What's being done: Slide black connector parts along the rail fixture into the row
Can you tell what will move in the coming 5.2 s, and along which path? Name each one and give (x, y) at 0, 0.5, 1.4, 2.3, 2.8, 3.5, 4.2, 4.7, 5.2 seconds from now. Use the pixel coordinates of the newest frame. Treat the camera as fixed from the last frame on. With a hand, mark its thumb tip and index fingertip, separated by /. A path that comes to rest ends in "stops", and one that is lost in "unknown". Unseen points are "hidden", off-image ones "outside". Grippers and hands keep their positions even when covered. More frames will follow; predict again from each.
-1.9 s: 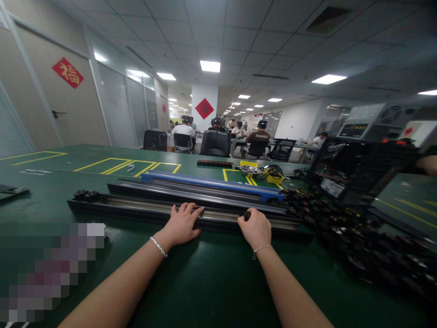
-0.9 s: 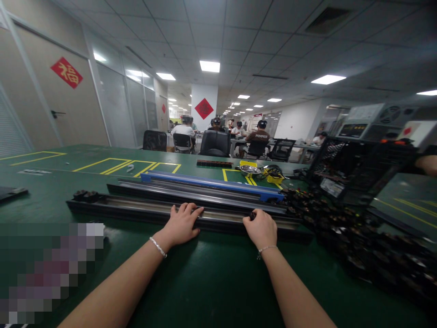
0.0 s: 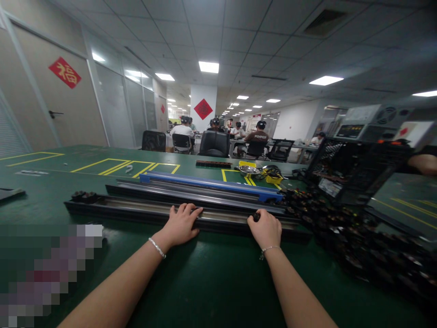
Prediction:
black square connector part: (258, 216) (261, 216) (267, 217) (273, 219) (277, 219) (282, 220) (286, 221) (289, 221) (293, 221)
right hand: (253, 217)/(256, 216) (257, 218)/(260, 213) (262, 218)/(268, 216) (267, 220)/(273, 214) (271, 220)/(275, 215) (275, 220)/(280, 217) (278, 220)/(285, 217) (280, 220)/(287, 217) (286, 220)/(292, 217)

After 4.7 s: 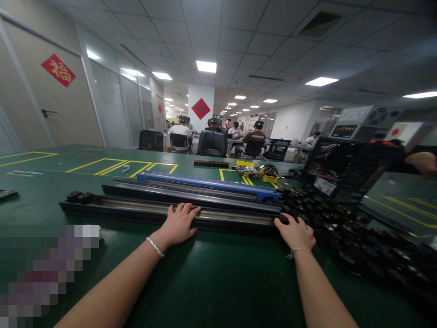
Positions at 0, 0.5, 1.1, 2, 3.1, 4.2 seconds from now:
black square connector part: (285, 219) (289, 219) (292, 219) (299, 220) (306, 221) (331, 225)
left hand: (195, 229)/(200, 208) (195, 229)/(200, 208) (195, 229)/(200, 208) (200, 226)/(200, 220) (202, 225)/(200, 220) (202, 220)/(200, 215)
right hand: (277, 218)/(283, 215) (282, 218)/(288, 215) (285, 218)/(290, 214) (291, 220)/(296, 215) (301, 221)/(306, 219) (293, 218)/(290, 211)

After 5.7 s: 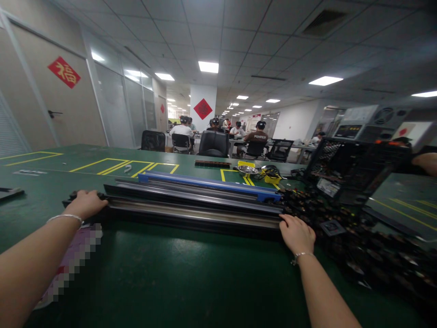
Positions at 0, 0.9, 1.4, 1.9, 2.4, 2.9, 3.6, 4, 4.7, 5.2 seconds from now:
black square connector part: (98, 196) (103, 197) (109, 198) (115, 199) (117, 200) (122, 201) (129, 202) (131, 202) (137, 203) (140, 203)

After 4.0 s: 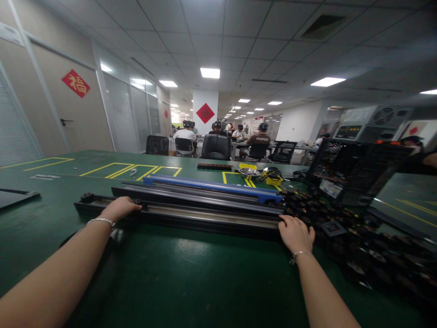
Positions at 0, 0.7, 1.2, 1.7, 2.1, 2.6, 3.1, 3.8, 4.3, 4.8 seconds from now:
black square connector part: (137, 202) (143, 204) (145, 204) (146, 204) (146, 204) (147, 204) (150, 205) (153, 205) (156, 206) (158, 206)
left hand: (141, 206)/(131, 209) (145, 207)/(136, 209) (149, 207)/(140, 210) (149, 207)/(141, 209) (151, 207)/(141, 208) (153, 205)/(140, 207) (156, 206)/(145, 208) (157, 207)/(149, 208) (159, 208)/(152, 207) (160, 208)/(154, 202)

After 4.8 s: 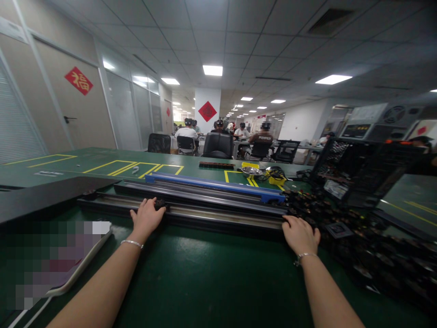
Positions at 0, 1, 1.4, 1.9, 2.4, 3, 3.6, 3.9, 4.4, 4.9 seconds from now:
black square connector part: (160, 204) (164, 205) (166, 205) (169, 206) (172, 206) (175, 206) (179, 207) (180, 207) (183, 208) (185, 208)
left hand: (162, 206)/(156, 200) (164, 208)/(157, 199) (167, 208)/(159, 199) (170, 209)/(163, 200) (172, 209)/(166, 202) (175, 210)/(170, 202) (179, 211)/(175, 202) (179, 212)/(177, 202) (181, 213)/(179, 203) (183, 214)/(182, 203)

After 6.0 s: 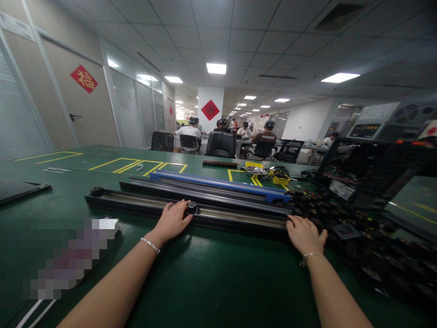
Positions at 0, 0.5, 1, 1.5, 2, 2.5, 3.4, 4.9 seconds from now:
black square connector part: (193, 208) (194, 208) (196, 208) (197, 208) (200, 208) (202, 208) (205, 209) (211, 211)
left hand: (190, 214)/(190, 202) (191, 217)/(192, 203) (193, 221)/(194, 204) (194, 223)/(196, 206) (196, 225)/(196, 211) (198, 227)/(198, 212) (199, 229)/(200, 212) (200, 231)/(205, 212)
right hand: (291, 220)/(287, 215) (291, 221)/(287, 216) (291, 221)/(287, 216) (291, 221)/(286, 215) (291, 221)/(287, 215) (291, 221)/(285, 215) (291, 221)/(285, 215) (224, 232)/(216, 217)

